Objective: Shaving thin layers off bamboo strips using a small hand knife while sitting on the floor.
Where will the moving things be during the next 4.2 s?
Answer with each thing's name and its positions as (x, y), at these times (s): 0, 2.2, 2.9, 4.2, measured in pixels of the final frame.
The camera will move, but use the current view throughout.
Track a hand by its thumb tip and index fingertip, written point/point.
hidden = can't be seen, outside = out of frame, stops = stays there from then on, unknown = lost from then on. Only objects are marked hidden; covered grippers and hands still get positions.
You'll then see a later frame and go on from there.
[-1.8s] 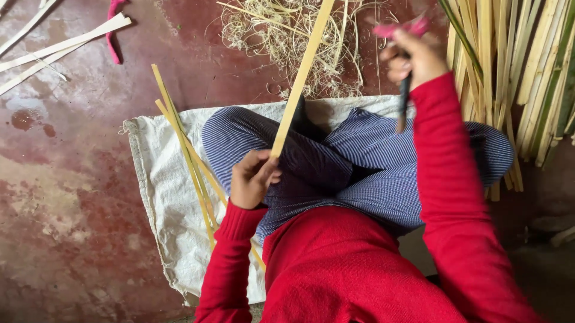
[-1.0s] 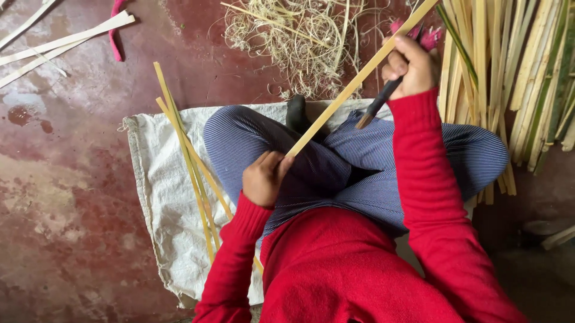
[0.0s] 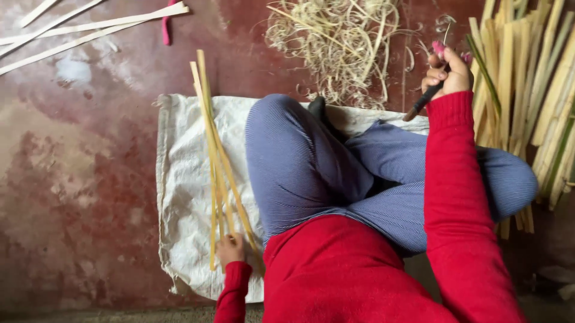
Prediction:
small dark-handled knife: (430, 92) (411, 120) (378, 122) (379, 118)
flat pale bamboo strip: (221, 179) (218, 149) (266, 58) (371, 53)
left hand: (241, 230)/(233, 235) (281, 122)/(279, 116) (258, 114)/(260, 115) (339, 101)/(339, 106)
right hand: (452, 47)/(447, 44) (406, 89)/(402, 87) (362, 80)/(360, 82) (356, 91)/(359, 94)

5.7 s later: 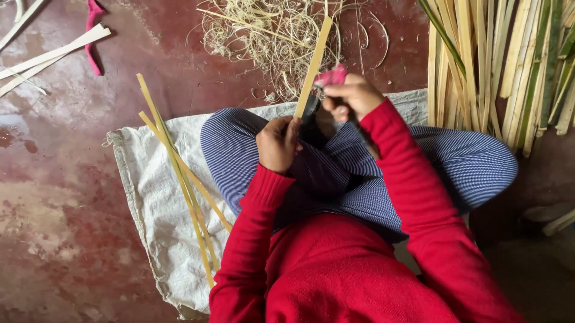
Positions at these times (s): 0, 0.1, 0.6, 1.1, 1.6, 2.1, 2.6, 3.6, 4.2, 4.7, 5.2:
small dark-handled knife: (355, 124) (342, 124) (378, 92) (343, 125) (347, 133) (345, 130) (363, 101) (351, 109) (340, 134) (341, 130) (353, 107)
flat pale bamboo strip: (312, 74) (314, 67) (308, 72) (320, 66) (319, 60) (319, 64) (324, 84) (316, 81) (311, 72) (309, 71) (315, 74)
left hand: (298, 123)/(297, 123) (299, 120)/(297, 120) (296, 125)/(294, 126) (302, 117)/(304, 113) (308, 109)/(311, 105) (312, 106)/(311, 108) (318, 112)/(308, 123) (309, 116)/(306, 119) (300, 118)/(302, 115) (305, 114)/(302, 113) (305, 120)/(305, 118)
right hand: (328, 89)/(318, 83) (318, 96)/(315, 94) (356, 43)/(355, 47) (317, 97)/(320, 98) (314, 98)/(320, 101) (314, 99)/(318, 103) (341, 66)/(343, 66) (325, 75)/(321, 71) (311, 106)/(304, 97) (308, 98)/(317, 101) (340, 61)/(339, 62)

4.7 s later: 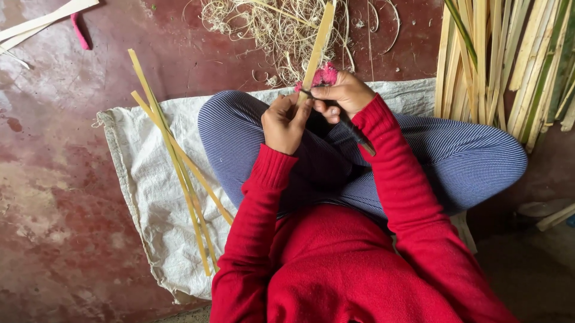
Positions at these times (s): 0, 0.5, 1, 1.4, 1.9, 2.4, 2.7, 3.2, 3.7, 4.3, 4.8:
small dark-handled knife: (345, 120) (359, 96) (350, 95) (333, 121) (339, 135) (434, 63) (355, 77) (358, 69) (351, 74) (346, 90) (388, 82)
flat pale bamboo strip: (315, 56) (321, 59) (330, 60) (320, 52) (321, 50) (293, 39) (318, 47) (329, 50) (333, 57) (316, 42) (157, 109)
left hand: (308, 102)/(305, 101) (308, 108)/(308, 106) (314, 114)/(318, 99) (303, 103)/(306, 96) (308, 102)/(309, 85) (287, 87)/(292, 80) (307, 99)/(310, 92) (310, 102)/(310, 92) (314, 105)/(314, 97) (305, 94)/(303, 85) (168, 122)/(173, 133)
right hand: (312, 84)/(321, 89) (347, 46)/(346, 47) (338, 57)/(344, 42) (312, 77)/(321, 88) (319, 100)/(322, 109) (430, 14)/outside (338, 31)/(349, 12) (346, 28)/(355, 23) (342, 32)/(347, 13) (332, 62)/(337, 38) (360, 21)/(362, 25)

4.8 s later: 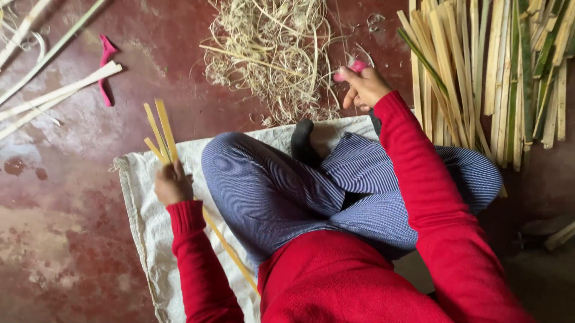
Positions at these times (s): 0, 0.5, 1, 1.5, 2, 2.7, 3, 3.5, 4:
small dark-handled knife: (373, 117) (375, 117) (464, 121) (456, 123) (448, 129) (443, 118) (432, 126) (430, 132) (435, 129)
flat pale bamboo strip: (170, 148) (192, 187) (192, 187) (192, 187) (192, 187) (192, 187) (190, 186) hidden hidden
bunch of thin bamboo strips: (166, 161) (166, 161) (166, 161) (166, 161) (166, 161) (166, 161) (186, 213) (195, 215) (57, 306)
pile of curly bamboo shavings: (270, 56) (270, 56) (277, 27) (270, 23) (259, 41) (243, 64) stops
left hand: (179, 159)/(183, 169) (328, 113)/(322, 87) (301, 120)/(325, 102) (330, 56)/(347, 37) (298, 81)/(298, 76) (227, 136)/(195, 128) (205, 215)/(187, 220) (218, 210)/(202, 218) outside
right hand: (343, 69)/(346, 71) (343, 75)/(354, 129) (464, 82)/(443, 77) (446, 90)/(429, 83) (423, 90)/(406, 84) (424, 78)/(407, 77) (407, 98)/(392, 89) (402, 104)/(388, 93) (407, 100)/(394, 90)

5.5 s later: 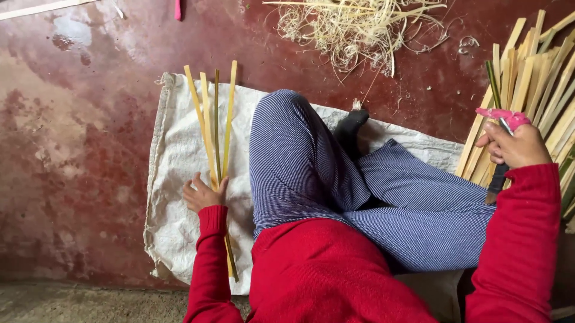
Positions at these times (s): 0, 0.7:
bunch of thin bamboo strips: (218, 175) (224, 142)
left hand: (227, 175)/(198, 172) (206, 91)/(202, 94)

